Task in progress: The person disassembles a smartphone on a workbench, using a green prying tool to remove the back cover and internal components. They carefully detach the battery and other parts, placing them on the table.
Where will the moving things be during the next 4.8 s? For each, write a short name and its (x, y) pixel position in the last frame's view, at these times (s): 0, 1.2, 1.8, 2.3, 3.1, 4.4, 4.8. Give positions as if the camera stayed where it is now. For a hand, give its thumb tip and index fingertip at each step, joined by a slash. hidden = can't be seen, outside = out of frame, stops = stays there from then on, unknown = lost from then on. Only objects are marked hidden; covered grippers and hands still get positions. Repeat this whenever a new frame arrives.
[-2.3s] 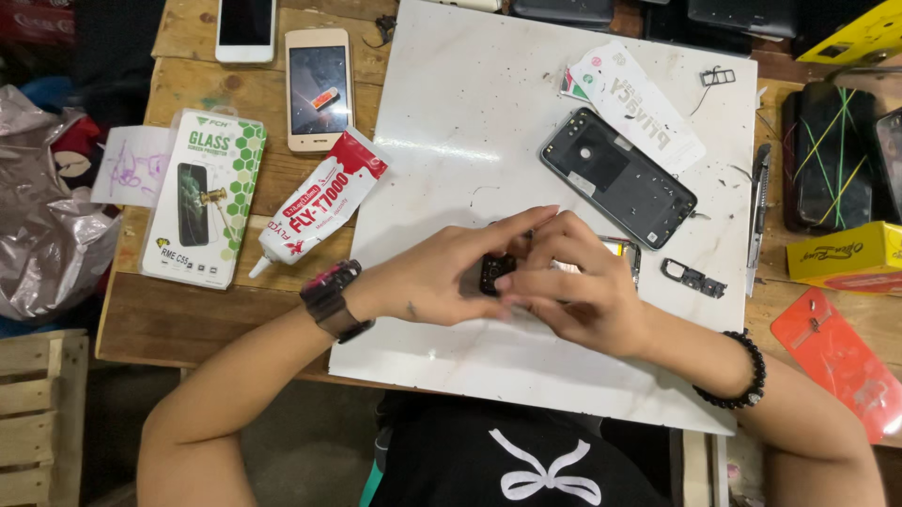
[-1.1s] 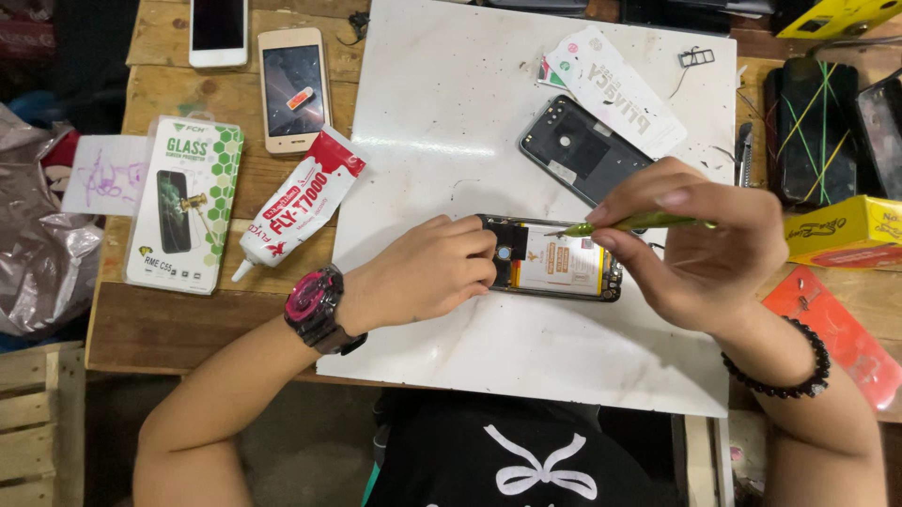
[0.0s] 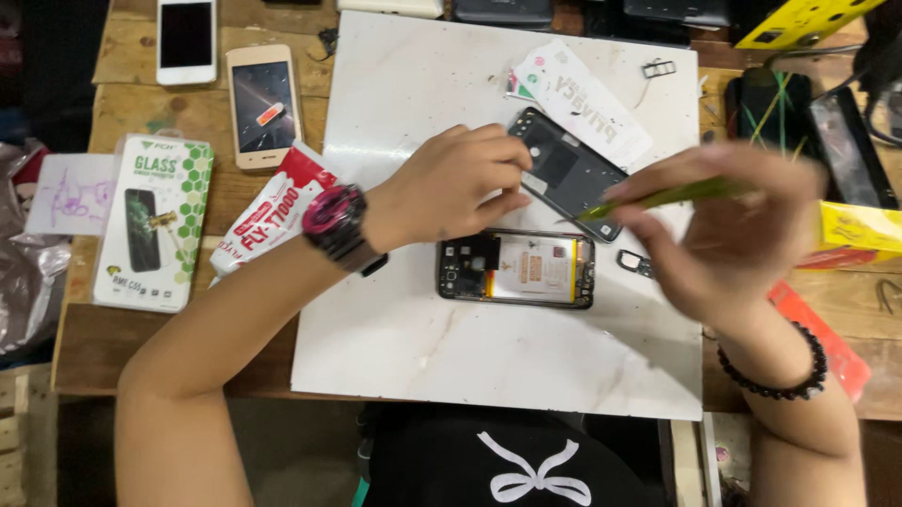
green precision screwdriver: (660, 199) (451, 253) hidden hidden hidden hidden (486, 237)
left hand: (518, 208)/(503, 198) (416, 242)/(417, 229) (417, 287)/(444, 250) (430, 291)/(474, 206) (441, 295)/(473, 190) (456, 293)/(475, 208) (437, 293)/(451, 253)
right hand: (623, 203)/(698, 149) (438, 268)/(426, 234) (434, 290)/(423, 263) (464, 278)/(423, 266) (461, 273)/(438, 262) (438, 296)/(420, 262) (476, 253)/(476, 207)

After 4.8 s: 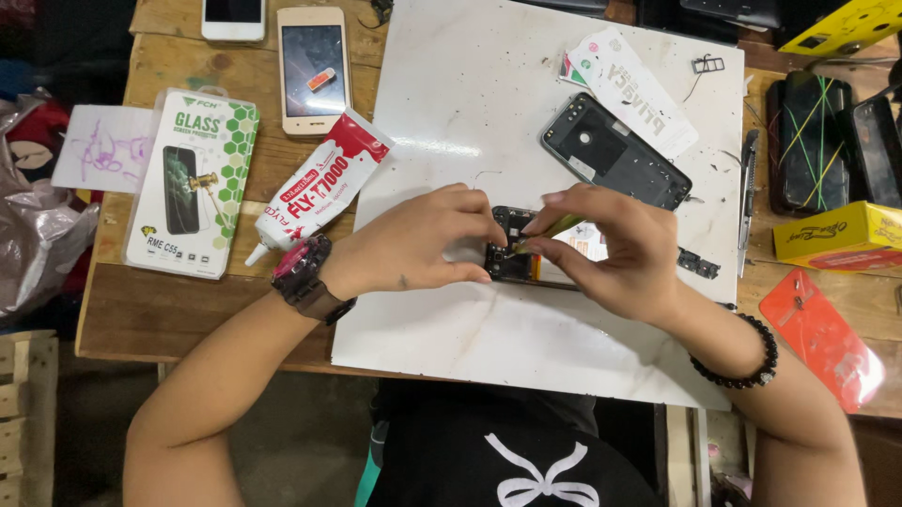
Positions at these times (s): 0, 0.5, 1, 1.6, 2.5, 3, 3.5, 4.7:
green precision screwdriver: (552, 230) (676, 203) (789, 191) (546, 222) (526, 220) (515, 237) hidden (740, 142)
left hand: (484, 284)/(498, 244) (574, 241)/(567, 236) (612, 208)/(634, 182) (473, 219)/(488, 181) (491, 249)/(540, 165) (523, 273)/(550, 171) (515, 272)/(558, 167) (636, 205)/(624, 206)
right hand: (536, 246)/(550, 198) (645, 210)/(726, 164) (774, 187)/(898, 127) (525, 235)/(540, 181) (525, 232)/(500, 198) (512, 251)/(513, 215) (507, 259)/(503, 228) (733, 139)/(793, 84)

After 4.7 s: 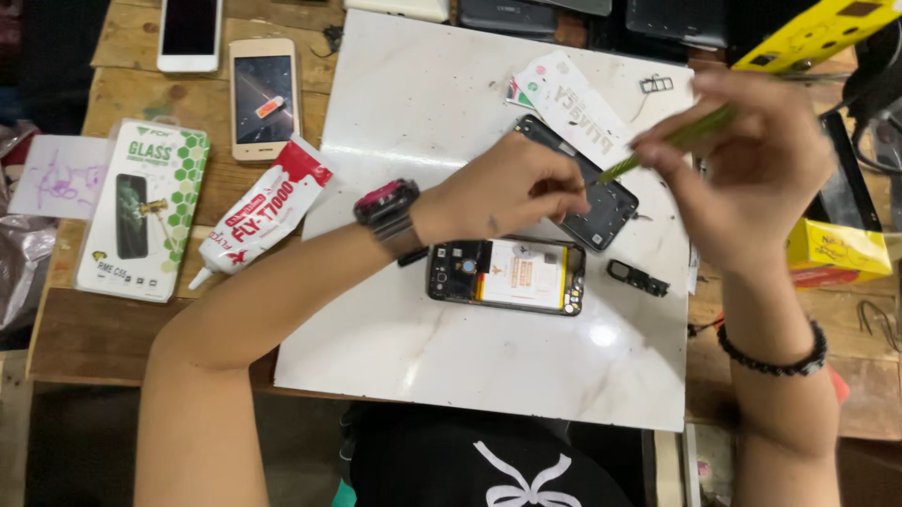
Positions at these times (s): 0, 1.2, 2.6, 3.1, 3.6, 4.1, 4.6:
green precision screwdriver: (665, 145) (467, 233) hidden hidden hidden hidden hidden
left hand: (580, 210)/(573, 210) (417, 216)/(426, 204) (431, 262)/(475, 193) (438, 265)/(473, 178) (444, 289)/(475, 172) (440, 264)/(479, 172) (445, 269)/(482, 185)
right hand: (661, 142)/(706, 86) (446, 247)/(451, 211) (461, 259)/(421, 252) (460, 252)/(427, 236) (442, 260)/(418, 234) (448, 258)/(417, 239) (466, 243)/(424, 238)

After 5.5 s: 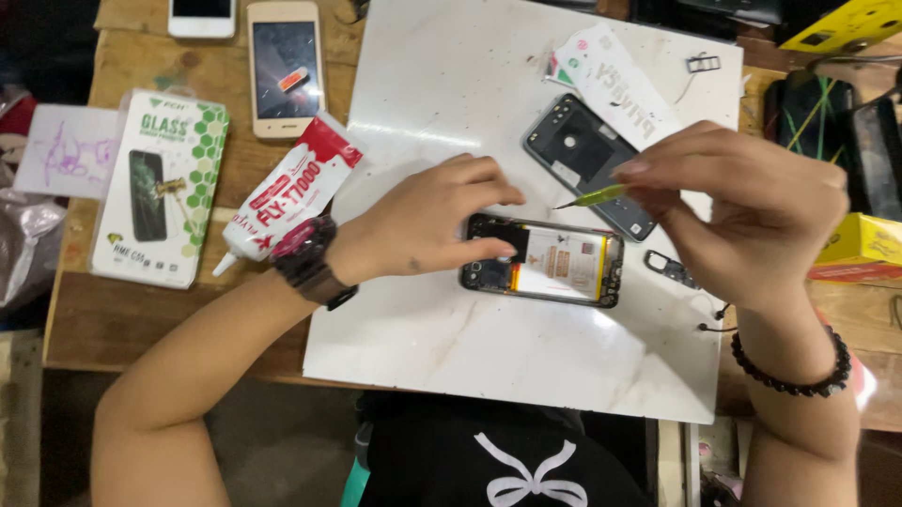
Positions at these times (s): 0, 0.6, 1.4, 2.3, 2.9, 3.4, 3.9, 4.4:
green precision screwdriver: (620, 190) (820, 188) (805, 173) (700, 202) (657, 218) (657, 222) (573, 241) (567, 232)
left hand: (505, 255)/(517, 200) (670, 204)/(673, 192) (638, 205)/(613, 187) (495, 306)/(521, 255) (484, 281)/(545, 242) (487, 272)/(534, 237) (488, 289)/(500, 253) (492, 287)/(507, 260)
right hand: (645, 172)/(635, 163) (871, 176)/(898, 169) (844, 158)/(867, 159) (728, 181)/(737, 184) (693, 195)/(699, 196) (670, 209)/(707, 185) (559, 239)/(573, 216) (561, 230)/(577, 209)

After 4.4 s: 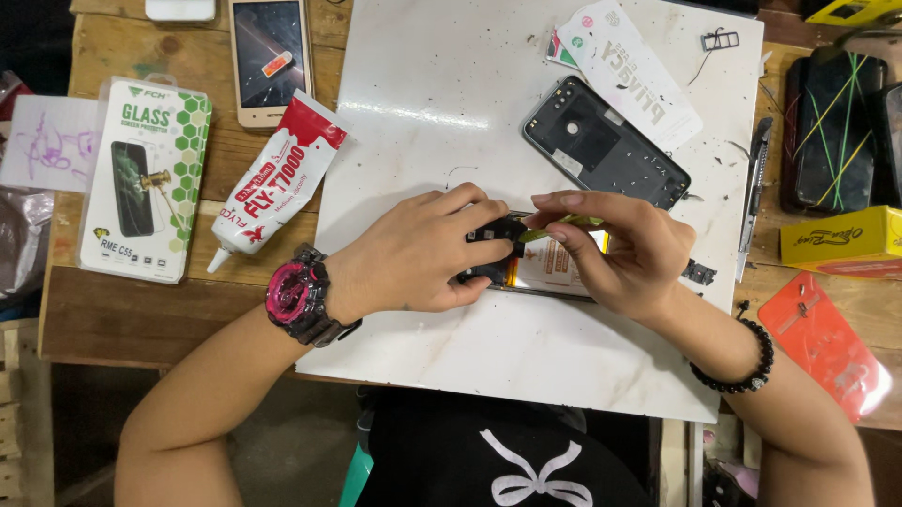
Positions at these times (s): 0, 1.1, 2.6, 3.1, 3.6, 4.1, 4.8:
green precision screwdriver: (561, 225) (522, 235) (541, 226) (537, 238) (555, 227) (553, 230) (550, 233)
left hand: (484, 280)/(500, 253) (484, 284)/(496, 256) (490, 292)/(491, 252) (492, 288)/(496, 248) (495, 282)/(491, 252) (496, 264)/(491, 249) (496, 252)/(492, 246)
right hand: (555, 222)/(571, 201) (523, 240)/(524, 220) (521, 241)/(537, 222) (548, 243)/(561, 216) (560, 232)/(580, 194) (557, 235)/(574, 203) (555, 236)/(572, 210)

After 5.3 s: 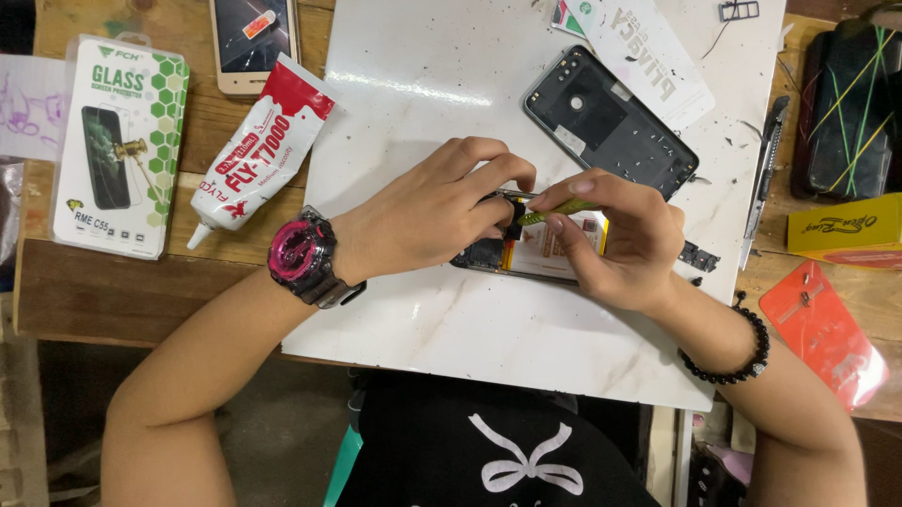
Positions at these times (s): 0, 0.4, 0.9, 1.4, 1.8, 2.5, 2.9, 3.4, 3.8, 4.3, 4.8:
green precision screwdriver: (552, 211) (545, 217) (535, 216) (526, 220) (520, 206) (537, 211) (550, 206) (723, 143) (814, 160) (843, 192) (807, 203)
left hand: (496, 236)/(493, 222) (491, 246)/(487, 230) (496, 251)/(501, 212) (490, 247)/(497, 217) (489, 249)/(489, 224) (494, 247)/(490, 223) (493, 248)/(487, 225) (503, 253)/(499, 224) (650, 199)/(670, 157) (677, 183)/(666, 174) (540, 237)/(545, 184)
right hand: (558, 214)/(579, 186) (541, 221)/(563, 195) (531, 228)/(526, 194) (534, 232)/(518, 197) (530, 233)/(524, 215) (519, 235)/(525, 190) (548, 221)/(548, 175) (688, 154)/(788, 75) (755, 164)/(876, 114) (802, 178)/outside (769, 195)/(880, 167)

